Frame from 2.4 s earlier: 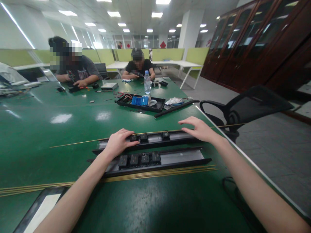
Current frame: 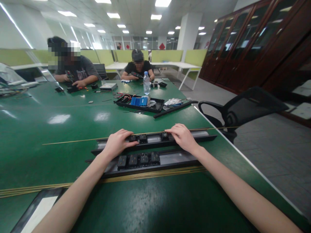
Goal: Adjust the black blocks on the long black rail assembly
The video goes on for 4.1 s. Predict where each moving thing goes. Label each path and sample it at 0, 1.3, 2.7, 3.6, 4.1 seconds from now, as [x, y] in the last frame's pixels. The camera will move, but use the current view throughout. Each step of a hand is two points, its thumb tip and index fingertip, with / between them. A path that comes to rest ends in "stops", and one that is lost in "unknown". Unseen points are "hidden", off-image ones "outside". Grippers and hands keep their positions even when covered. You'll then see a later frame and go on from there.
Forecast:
right hand: [172, 132]/[164, 132] [172, 132]/[168, 132] [178, 130]/[175, 132] [183, 130]/[182, 132] [184, 130]/[183, 132]

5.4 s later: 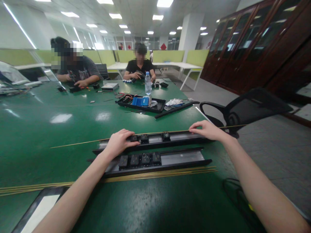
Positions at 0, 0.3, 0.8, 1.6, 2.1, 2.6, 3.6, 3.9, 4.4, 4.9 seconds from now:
right hand: [190, 130]/[190, 132] [190, 130]/[191, 132] [191, 130]/[192, 132] [196, 130]/[197, 132] [197, 130]/[198, 132] [200, 129]/[201, 131] [193, 126]/[189, 124] [183, 130]/[178, 124] [175, 132]/[171, 132] [173, 132]/[170, 133]

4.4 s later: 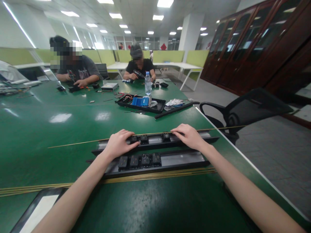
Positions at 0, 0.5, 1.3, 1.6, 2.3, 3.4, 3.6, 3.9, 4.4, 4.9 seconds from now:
right hand: [175, 133]/[171, 133] [172, 133]/[170, 134] [172, 133]/[169, 134] [172, 133]/[169, 134] [172, 133]/[170, 133] [174, 133]/[174, 134] [175, 133]/[175, 135] [177, 133]/[176, 134] [180, 132]/[175, 132] [183, 132]/[177, 132]

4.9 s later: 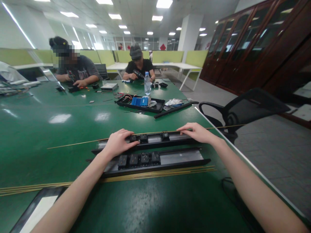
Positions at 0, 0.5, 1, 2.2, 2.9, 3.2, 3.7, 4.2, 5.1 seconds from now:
right hand: [182, 131]/[177, 132] [184, 131]/[180, 132] [186, 130]/[184, 132] [193, 130]/[193, 131] [196, 130]/[196, 131] [196, 130]/[197, 131] [198, 130]/[200, 132] [199, 129]/[201, 131] [203, 128]/[206, 130]

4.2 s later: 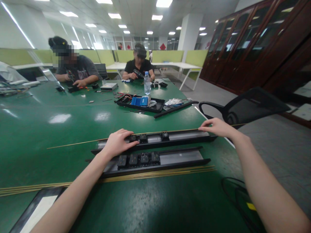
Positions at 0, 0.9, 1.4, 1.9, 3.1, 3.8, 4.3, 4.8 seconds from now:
right hand: [199, 129]/[201, 131] [203, 128]/[205, 130] [205, 128]/[208, 130] unknown

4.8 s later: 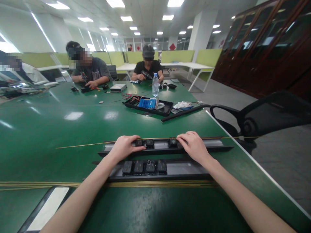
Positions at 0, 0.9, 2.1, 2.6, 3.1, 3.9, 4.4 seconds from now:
right hand: [178, 138]/[177, 141] [178, 139]/[177, 142] [183, 138]/[183, 140] [187, 138]/[187, 139] [190, 138]/[190, 140] [194, 138]/[194, 140] [195, 138]/[196, 140]

